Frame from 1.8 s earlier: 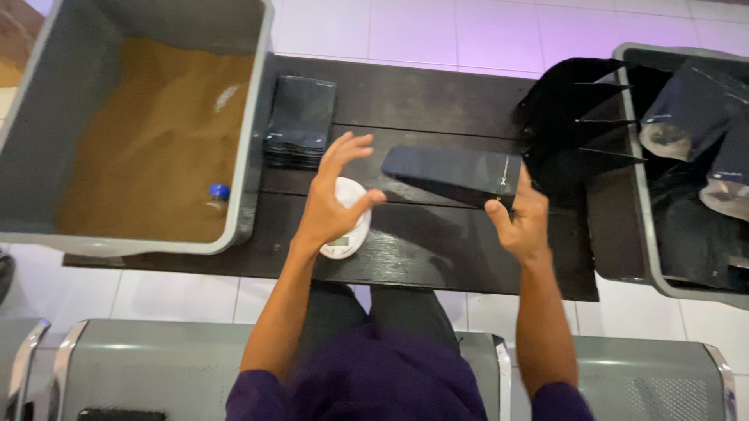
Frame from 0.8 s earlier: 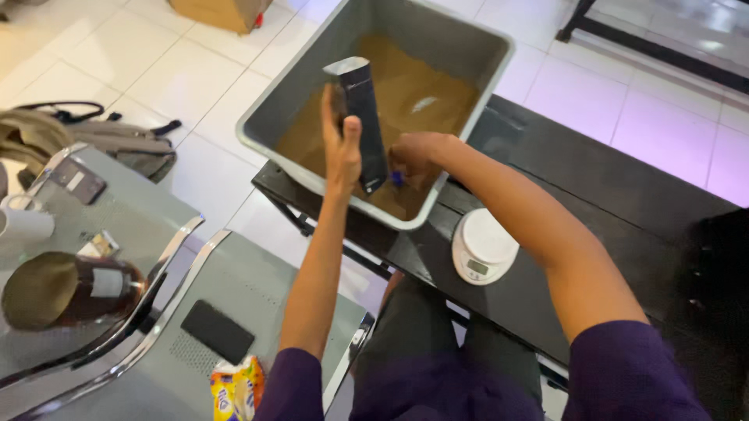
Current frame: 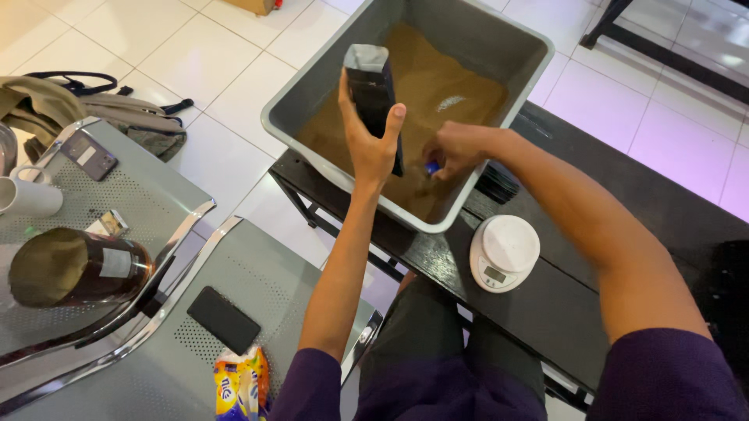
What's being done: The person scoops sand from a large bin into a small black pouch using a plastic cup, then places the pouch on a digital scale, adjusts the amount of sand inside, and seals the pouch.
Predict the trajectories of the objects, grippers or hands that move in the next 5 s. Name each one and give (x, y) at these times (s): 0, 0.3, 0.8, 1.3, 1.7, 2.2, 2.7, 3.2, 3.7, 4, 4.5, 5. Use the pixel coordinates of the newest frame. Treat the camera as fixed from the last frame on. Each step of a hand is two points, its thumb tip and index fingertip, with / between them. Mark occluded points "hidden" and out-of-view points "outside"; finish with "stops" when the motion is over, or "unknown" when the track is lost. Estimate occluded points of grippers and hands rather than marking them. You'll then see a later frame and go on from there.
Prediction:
black stand-up pouch: (373, 103) (379, 98) (418, 118) (401, 106) (400, 105) (411, 119) (409, 116) (398, 104) (413, 117) (415, 121) (404, 105) (404, 108)
clear plastic bottle scoop with blue cap: (426, 178) (445, 115) (463, 71) (474, 83) (417, 170) (481, 66) (470, 48) (476, 59) (482, 70) (451, 70) (441, 119) (443, 127)
left hand: (400, 105)/(344, 69) (409, 104)/(344, 69) (443, 140)/(418, 81) (425, 116)/(383, 70) (422, 115)/(380, 70) (433, 136)/(404, 82) (432, 128)/(398, 81) (418, 114)/(379, 72) (433, 132)/(407, 84) (435, 135)/(409, 87) (425, 116)/(389, 73) (424, 121)/(393, 73)
right hand: (438, 178)/(427, 168) (470, 120)/(466, 104) (502, 72)/(496, 47) (508, 79)/(499, 72) (427, 176)/(412, 171) (516, 68)/(498, 49) (506, 44)/(506, 34) (433, 161)/(423, 150) (514, 71)/(491, 53) (486, 59)/(470, 34) (457, 115)/(462, 119) (456, 136)/(445, 128)

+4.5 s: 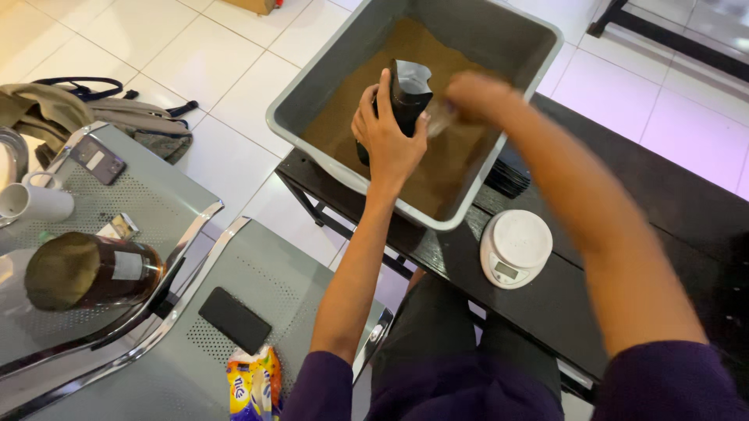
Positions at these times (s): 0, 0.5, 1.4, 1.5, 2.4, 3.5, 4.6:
clear plastic bottle scoop with blue cap: (441, 117) (444, 125) (461, 52) (451, 91) (466, 53) hidden (458, 67)
left hand: (424, 115)/(386, 73) (423, 120)/(390, 73) (421, 124)/(389, 76) (416, 121)/(381, 72) (422, 132)/(393, 79) (417, 124)/(384, 74) (422, 129)/(389, 78)
right hand: (458, 112)/(464, 116) (457, 134)/(446, 127) (489, 54)/(478, 33) (476, 91)/(475, 83) (497, 57)/(482, 30) (421, 142)/(414, 133) (484, 71)/(472, 49)

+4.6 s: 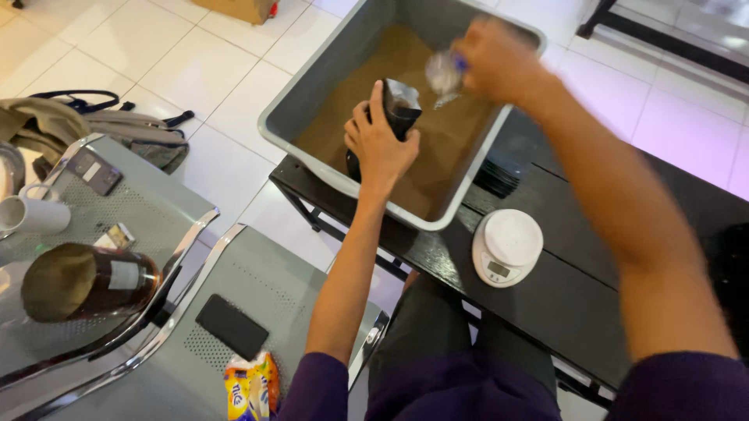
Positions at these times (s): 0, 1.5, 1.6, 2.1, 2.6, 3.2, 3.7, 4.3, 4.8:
black stand-up pouch: (393, 122) (640, 295) (631, 310) (603, 314) (614, 314) (537, 226) (528, 229) (528, 229) (517, 201)
clear plastic bottle scoop with blue cap: (445, 70) (412, 169) stops
left hand: (412, 132)/(377, 83) (673, 328)/(653, 255) (636, 328)/(635, 276) (583, 301)/(587, 303) (591, 295)/(600, 294) (508, 225)/(519, 223) (462, 225)/(468, 218) (497, 224)/(503, 209) (477, 203)/(485, 207)
right hand: (471, 73)/(458, 52) (624, 311)/(618, 300) (618, 329)/(631, 313) (619, 326)/(626, 325) (620, 325)/(627, 315) (547, 243)/(554, 239) (557, 255)/(562, 247) (550, 247)/(556, 236) (519, 255)/(556, 228)

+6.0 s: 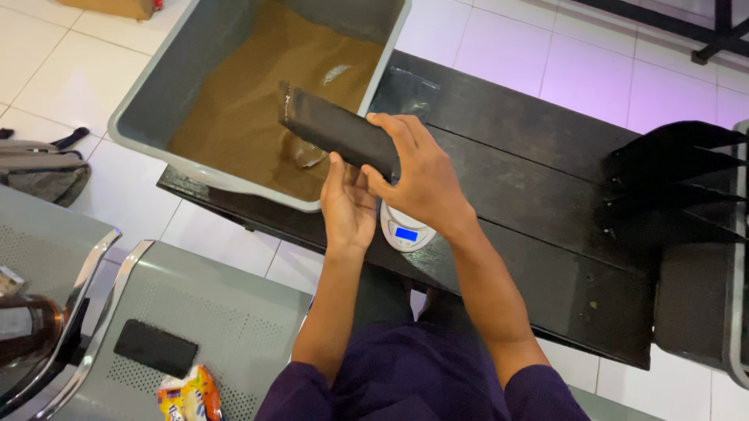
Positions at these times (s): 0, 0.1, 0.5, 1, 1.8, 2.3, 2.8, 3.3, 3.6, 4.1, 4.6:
black stand-up pouch: (342, 133) (340, 133) (335, 132) (353, 132) (426, 186) (422, 187) (422, 187) (415, 175) (421, 182) stops
left hand: (333, 155)/(348, 148) (333, 152)/(349, 145) (332, 151)/(348, 143) (350, 154)/(331, 140) (400, 191)/(382, 157) (370, 197)/(367, 174) (386, 186)/(386, 169) (389, 175)/(396, 176) (390, 179)/(398, 179) (395, 180)/(402, 175) (363, 188)/(365, 176)
right hand: (369, 166)/(372, 116) (367, 166)/(368, 115) (362, 167)/(358, 117) (382, 181)/(401, 134) (427, 216)/(461, 182) (458, 212)/(463, 196) (450, 204)/(451, 195) (447, 196)/(444, 195) (438, 207)/(445, 191) (445, 198)/(446, 190) (470, 209)/(466, 203)

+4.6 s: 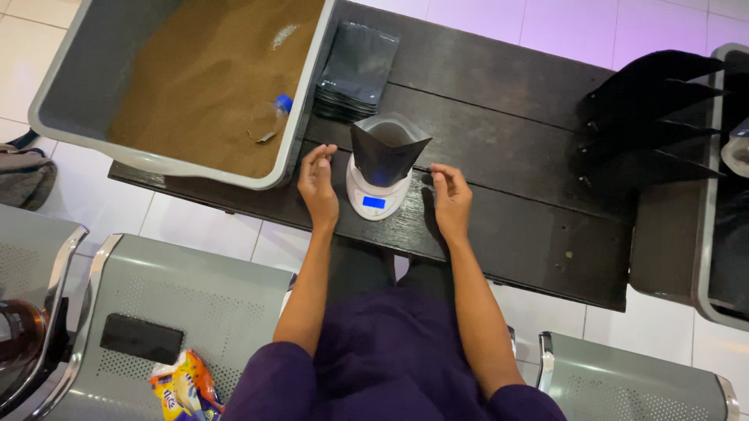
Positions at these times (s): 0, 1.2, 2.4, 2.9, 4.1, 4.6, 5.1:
black stand-up pouch: (385, 152) (484, 198) (508, 207) (509, 208) (579, 214) (637, 215) (638, 201)
left hand: (324, 160)/(325, 147) (461, 187)/(463, 181) (502, 204)/(507, 198) (507, 206)/(509, 199) (563, 224)/(570, 191) (604, 224)/(613, 179) (401, 131)/(392, 107)
right hand: (438, 172)/(434, 166) (501, 203)/(505, 203) (505, 205)/(513, 203) (510, 207)/(514, 203) (571, 225)/(599, 215) (594, 238)/(630, 232) (408, 114)/(413, 92)

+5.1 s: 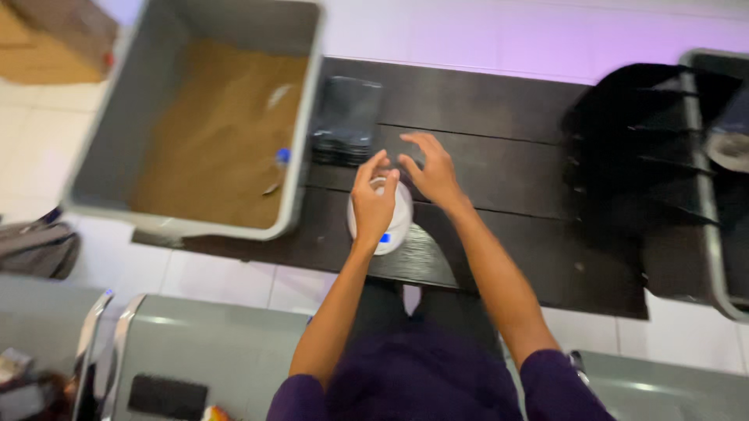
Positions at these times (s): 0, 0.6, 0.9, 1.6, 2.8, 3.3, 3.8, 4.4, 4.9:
black stand-up pouch: (349, 111) (347, 101) (400, 155) (453, 151) (449, 153) (484, 157) (451, 162) (466, 171) (463, 180)
left hand: (395, 173)/(384, 153) (354, 197)/(345, 176) (378, 184)/(380, 173) (444, 186)/(419, 150) (446, 198)/(440, 164) (439, 201)/(434, 161) (455, 198)/(449, 161) (420, 167)/(411, 146) (425, 163)/(419, 149)
right hand: (400, 156)/(402, 135) (363, 126)/(366, 126) (402, 203)/(401, 198) (469, 174)/(476, 175) (449, 193)/(447, 186) (472, 188)/(466, 178) (468, 190)/(461, 188) (500, 200)/(500, 195) (500, 210)/(497, 211)

